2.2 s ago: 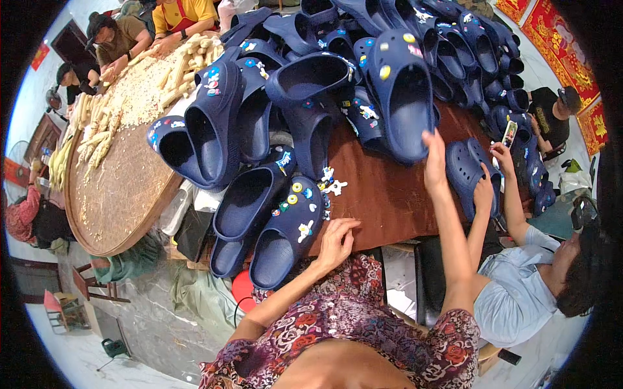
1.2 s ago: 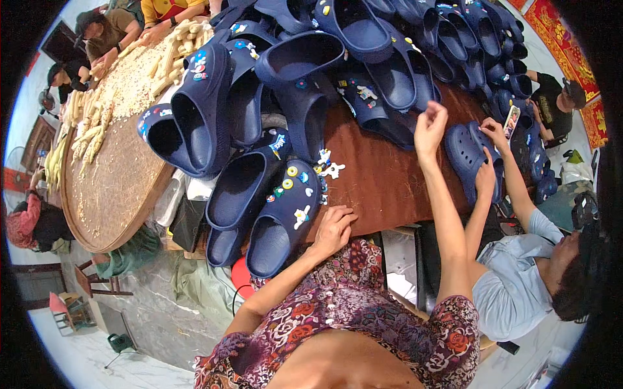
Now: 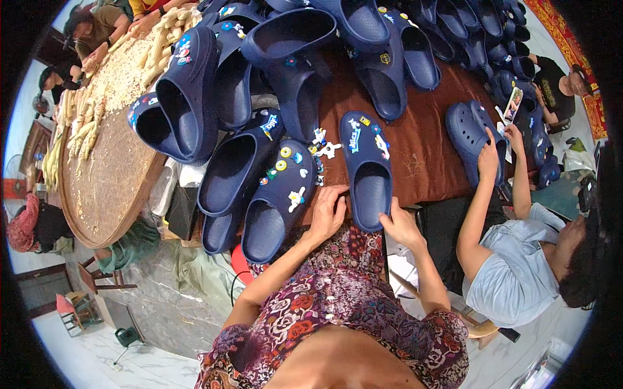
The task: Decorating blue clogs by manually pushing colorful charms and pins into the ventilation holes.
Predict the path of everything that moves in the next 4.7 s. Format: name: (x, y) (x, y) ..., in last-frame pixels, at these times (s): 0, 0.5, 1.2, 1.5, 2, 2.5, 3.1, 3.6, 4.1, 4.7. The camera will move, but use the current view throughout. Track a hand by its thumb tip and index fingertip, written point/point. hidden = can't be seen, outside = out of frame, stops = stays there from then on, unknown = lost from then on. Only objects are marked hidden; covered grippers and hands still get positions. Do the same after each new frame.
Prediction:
navy clog with gold emblem charm: (381, 78) (383, 76) (416, 34) (419, 22) (410, 37) stops
navy clog with blue flower and rabbit charms: hidden hidden (380, 64) (380, 64) (380, 64) (380, 64) (380, 67) (380, 84) (379, 89) (378, 89)
right hand: (381, 212)/(391, 203) (391, 118)/(409, 110) (443, 63)/(436, 73) (455, 48)/(446, 56) (451, 70)/(444, 74) (401, 97)/(411, 98) (386, 85)/(407, 79) (399, 92)/(396, 103) (387, 119)/(390, 118) (414, 110)/(413, 113)

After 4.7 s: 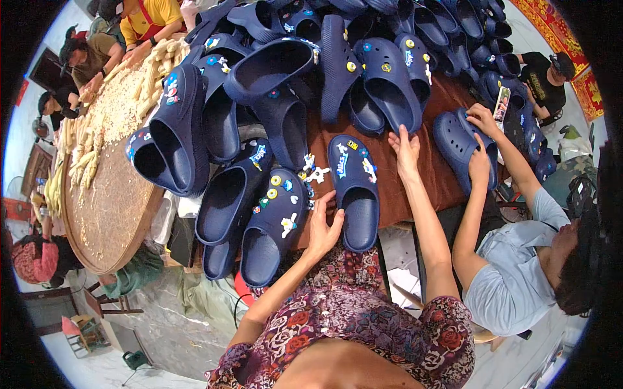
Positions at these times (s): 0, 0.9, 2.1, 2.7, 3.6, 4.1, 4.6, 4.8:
navy clog with round yellow charms: (338, 68) (338, 68) (342, 68) (343, 92) stops
navy clog with Alice lettering and yellow tag charms: (354, 191) (354, 191) (354, 191) (354, 191) (354, 191) (354, 191) (354, 191) (355, 172)
navy clog with gold emblem charm: (389, 85) (389, 85) (389, 85) (389, 85) (436, 94) (417, 66) (422, 105) (422, 105)
navy clog with blue flower and rabbit charms: (365, 109) (369, 108) (378, 143) (371, 160) (324, 208) (319, 213) (320, 215) (333, 219)
left hand: (340, 210)/(333, 192) (327, 132)/(314, 127) (322, 121)/(321, 120) (328, 143)/(316, 133) (312, 219)/(295, 182) (310, 224)/(292, 191) (321, 226)/(298, 195) (326, 230)/(312, 197)
right hand: (402, 126)/(401, 129) (372, 125)/(379, 127) (398, 191)/(402, 174) (390, 218)/(401, 193) (411, 105)/(425, 105) (399, 82)/(409, 77) (373, 154)/(379, 141) (375, 193)/(380, 175)

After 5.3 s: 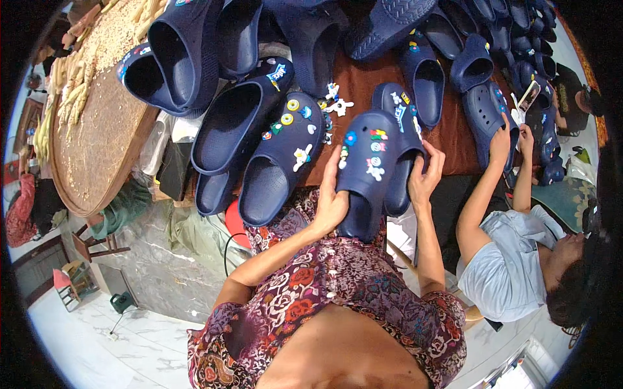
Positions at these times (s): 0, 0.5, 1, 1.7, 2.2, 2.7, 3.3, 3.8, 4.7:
navy clog with Alice lettering and yellow tag charms: (403, 141) (417, 144) (412, 139) (367, 141) stops
navy clog with blue flower and rabbit charms: (366, 171) (368, 161) (381, 158) (405, 152) stops
left hand: (341, 192)/(341, 148) (347, 171)/(336, 134) (384, 131)/(374, 118) (337, 147)/(332, 124) (352, 121)/(333, 102) (341, 109)/(336, 100) (337, 110)/(334, 96) (349, 124)/(350, 111) (339, 145)/(333, 126)
right hand: (422, 157)/(424, 142) (438, 154)/(441, 141) (435, 139)/(439, 125) (374, 153)/(378, 135) (368, 119)/(392, 104) (375, 120)/(383, 115) (376, 109)/(391, 104) (365, 101)/(383, 87) (382, 89)/(385, 79)

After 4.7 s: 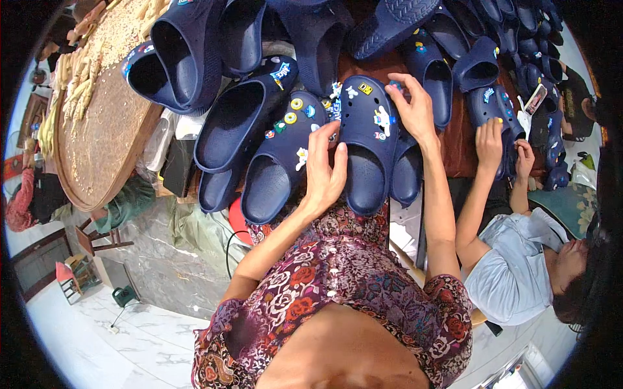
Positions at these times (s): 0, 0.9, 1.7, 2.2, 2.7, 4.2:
navy clog with Alice lettering and yellow tag charms: (367, 142) (367, 142) (346, 140) (342, 147) (351, 142) (350, 147)
left hand: (342, 144)/(337, 125) (336, 124)/(354, 120) (341, 133)/(352, 127) (342, 138)/(352, 136) (325, 140)/(343, 136) (326, 156)/(341, 142)
right hand: (387, 89)/(390, 79) (355, 110)/(352, 103) (355, 119)/(351, 109) (365, 129)/(351, 116) (369, 138)/(386, 114) (373, 99)/(376, 88)

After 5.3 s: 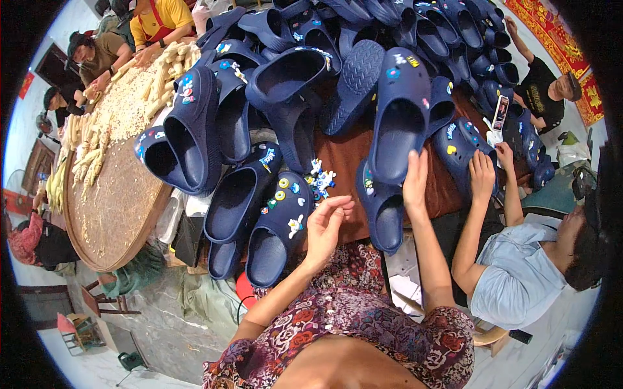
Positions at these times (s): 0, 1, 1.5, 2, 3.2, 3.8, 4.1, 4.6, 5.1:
navy clog with round yellow charms: (352, 88) (357, 88) (361, 112) (363, 95) (357, 100) stops
navy clog with Alice lettering and yellow tag charms: (401, 113) (411, 100) stops
navy clog with blue flower and rabbit charms: (382, 204) (382, 204) (382, 204) (382, 204) (352, 210) (343, 217) stops
left hand: (343, 210)/(350, 199) (337, 225)/(342, 217) (336, 226)/(342, 219) (334, 227)/(341, 219) (334, 226)/(337, 214) (338, 210)/(332, 193) (350, 199)/(336, 186) (349, 195)/(340, 191) (339, 194)/(334, 196)
right hand: (411, 152)/(409, 143) (350, 114)/(349, 116) (341, 121)/(348, 114) (341, 117)/(355, 103) (372, 208)/(375, 196) (357, 188)/(376, 193) (364, 185)/(378, 193) (368, 184)/(380, 189) (377, 182)/(378, 187)

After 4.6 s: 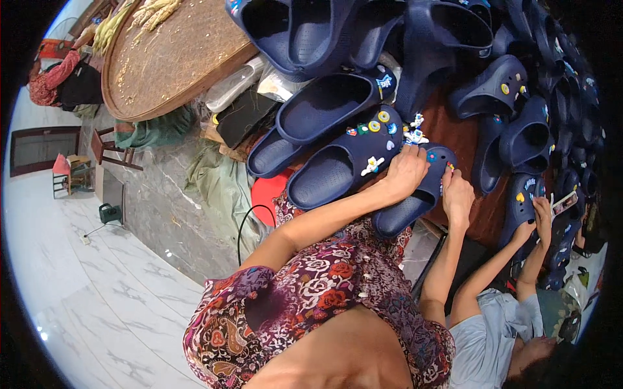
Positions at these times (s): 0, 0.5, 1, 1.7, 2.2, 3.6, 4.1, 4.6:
left hand: (426, 166)/(420, 157) (417, 159)/(411, 157) (424, 165)/(417, 150) (419, 156)/(411, 158) (417, 155)/(409, 157) (392, 183)/(406, 160) stops
right hand: (448, 168)/(452, 179) (455, 172)/(450, 175) (430, 133)/(433, 126) (452, 156)/(449, 149) (453, 157)/(450, 151) (418, 173)/(421, 165) (414, 167)/(422, 167) (413, 166)/(423, 168)

